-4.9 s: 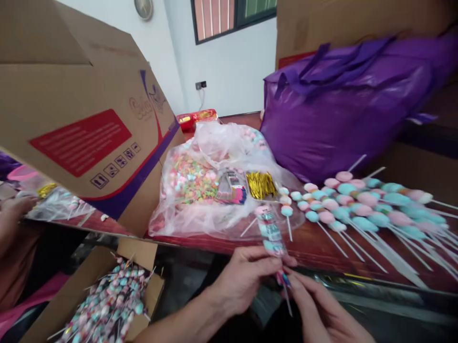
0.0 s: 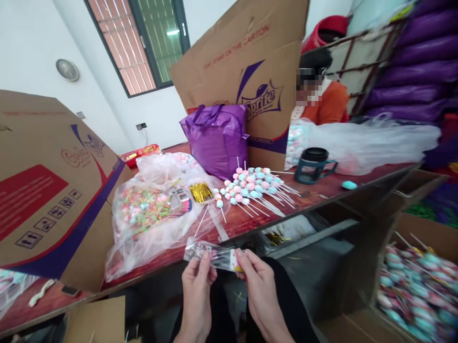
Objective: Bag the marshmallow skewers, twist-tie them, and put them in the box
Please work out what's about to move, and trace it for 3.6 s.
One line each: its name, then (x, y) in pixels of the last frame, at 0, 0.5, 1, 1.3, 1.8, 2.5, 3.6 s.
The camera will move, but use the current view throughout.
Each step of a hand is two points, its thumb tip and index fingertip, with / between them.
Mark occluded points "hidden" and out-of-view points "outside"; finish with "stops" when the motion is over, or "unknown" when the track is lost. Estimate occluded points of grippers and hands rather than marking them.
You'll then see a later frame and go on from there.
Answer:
pastel marshmallow skewer: (218, 198) (218, 198) (218, 198) (218, 198) (229, 204) (212, 244) (198, 234)
clear printed candy bag: (213, 256) (218, 262) (184, 226) (181, 220) (184, 217) (185, 229) (195, 232)
left hand: (209, 253)/(210, 256) (210, 257)/(208, 261) (178, 219)/(176, 226) (173, 215)/(173, 223) (176, 215)/(175, 222) (175, 218)/(174, 224) (197, 226)/(199, 231)
right hand: (234, 249)/(235, 266) (239, 254)/(242, 275) (226, 217)/(227, 226) (224, 215)/(223, 215) (236, 228)/(237, 231) (247, 267)/(244, 271) (209, 253)/(209, 259)

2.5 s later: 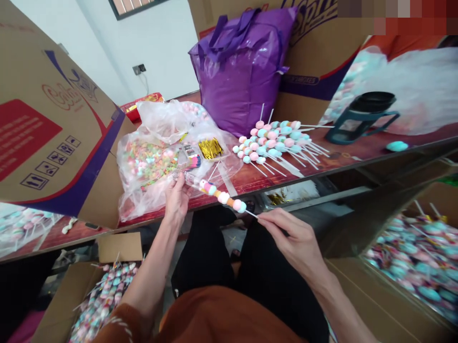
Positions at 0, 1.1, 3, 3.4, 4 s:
pastel marshmallow skewer: (224, 197) (208, 188) hidden (207, 189) (201, 187)
clear printed candy bag: (195, 182) (205, 186) hidden (205, 188) (200, 185)
left hand: (185, 171)/(183, 177) (209, 180)/(210, 185) unknown
right hand: (261, 219)/(256, 222) (219, 204)/(219, 210) unknown

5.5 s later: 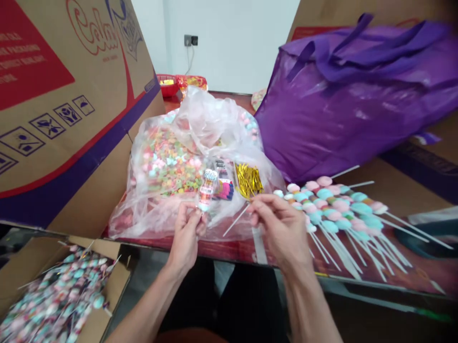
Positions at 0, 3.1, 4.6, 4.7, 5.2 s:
pastel marshmallow skewer: (206, 193) (244, 331) hidden hidden hidden
clear printed candy bag: (207, 191) (242, 336) hidden hidden hidden
clear printed candy bag: hidden hidden (241, 201) (251, 235) (252, 256)
left hand: (205, 209)/(196, 210) (227, 258)/(253, 262) (247, 203)/(242, 206) (258, 232)/(255, 234) (244, 248)/(243, 246)

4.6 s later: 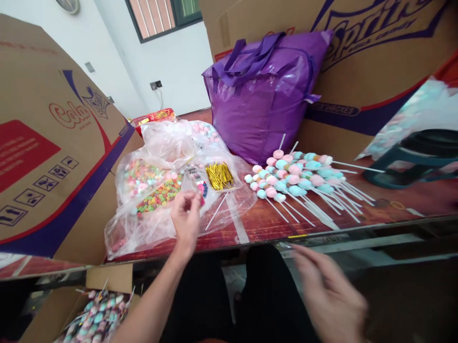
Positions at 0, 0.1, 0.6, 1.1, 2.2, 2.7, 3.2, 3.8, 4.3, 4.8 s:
clear printed candy bag: (195, 193) (204, 216) (212, 233) (211, 232) (196, 211) (190, 220) (189, 220) (193, 217) (192, 219) (196, 220)
pastel marshmallow skewer: hidden hidden hidden hidden (242, 218) (220, 232) (212, 234) (208, 235) (203, 233) (205, 231)
left hand: (198, 193)/(198, 198) (208, 212)/(208, 215) (200, 228)/(206, 229) (211, 223)/(211, 230) (182, 204)/(185, 214) (175, 211)/(180, 219) (182, 213)/(186, 220) (198, 219)/(202, 222) (198, 219)/(206, 227) (211, 227)/(218, 233)

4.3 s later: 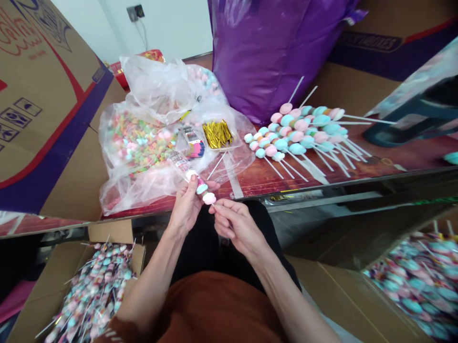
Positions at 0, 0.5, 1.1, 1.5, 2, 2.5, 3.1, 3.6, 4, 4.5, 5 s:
clear printed candy bag: (190, 174) (195, 176) (185, 172) (182, 181) (184, 179) (189, 176) (189, 184) (194, 182) (189, 177) (175, 180) (178, 164)
pastel marshmallow skewer: (201, 188) (204, 186) (198, 189) (194, 190) (195, 189) (195, 183) (197, 191) (197, 184) (191, 179) (177, 182) (178, 166)
left hand: (197, 173)/(204, 183) (211, 181)/(216, 187) (191, 167)/(194, 172) (191, 176)/(197, 182) (191, 175)/(202, 185) (204, 183)/(214, 190) (192, 176)/(198, 183) (200, 182)/(207, 188) (207, 187)/(212, 192) (186, 192)/(193, 190) (182, 178)/(183, 184)
right hand: (214, 205)/(212, 213) (218, 203)/(212, 209) (216, 208)/(211, 213) (211, 207)/(208, 214) (208, 205)/(209, 211) (206, 200)/(203, 207) (209, 205)/(211, 216) (214, 212)/(215, 225) (208, 199)/(207, 212) (192, 193)/(197, 212) (218, 134)/(217, 134)

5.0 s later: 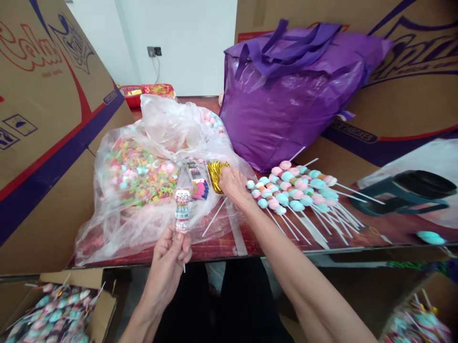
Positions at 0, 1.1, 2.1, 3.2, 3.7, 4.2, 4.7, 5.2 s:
clear printed candy bag: (182, 212) (205, 213) (226, 235) (231, 258) (331, 252) hidden hidden hidden
pastel marshmallow skewer: (182, 214) (205, 216) (225, 236) (230, 259) (331, 256) hidden hidden hidden
gold twist tie: hidden (201, 238) (211, 258) hidden hidden hidden hidden hidden
clear printed candy bag: hidden hidden hidden hidden hidden (194, 177) (225, 243) (219, 259)
left hand: (186, 233)/(184, 236) (206, 245)/(196, 245) (218, 263)/(215, 254) (211, 263)/(220, 284) unknown
right hand: (221, 175)/(219, 174) (210, 243)/(209, 246) (215, 255)/(216, 259) (242, 268)/(236, 280) (347, 303)/(325, 293) unknown

